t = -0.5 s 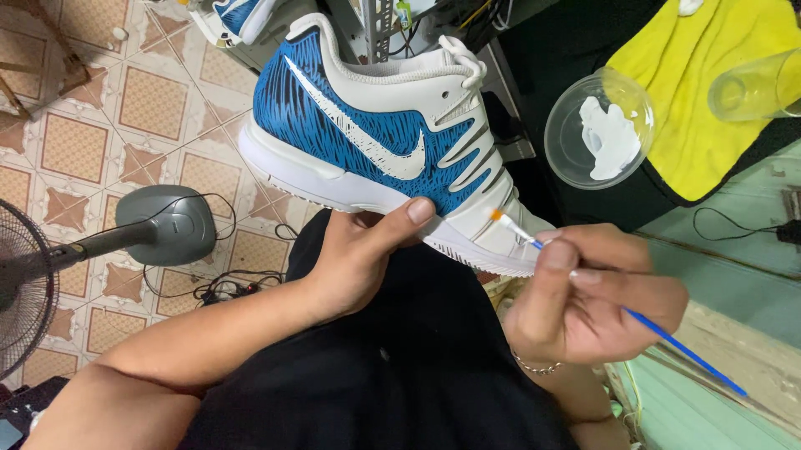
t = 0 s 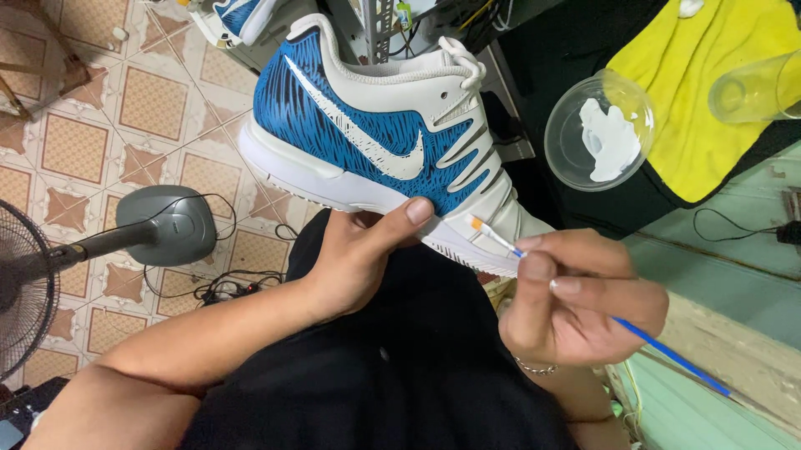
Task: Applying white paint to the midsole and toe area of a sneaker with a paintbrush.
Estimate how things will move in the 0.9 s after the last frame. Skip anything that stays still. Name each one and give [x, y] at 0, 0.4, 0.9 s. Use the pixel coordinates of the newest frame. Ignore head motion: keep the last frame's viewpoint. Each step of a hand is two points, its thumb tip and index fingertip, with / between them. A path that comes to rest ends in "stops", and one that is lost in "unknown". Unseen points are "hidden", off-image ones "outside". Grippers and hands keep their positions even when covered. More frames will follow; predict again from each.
blue-handled paintbrush: [606, 311] [604, 304] [624, 296]
right hand: [539, 250]/[589, 274] [536, 247]/[585, 271] [568, 235]/[608, 264]

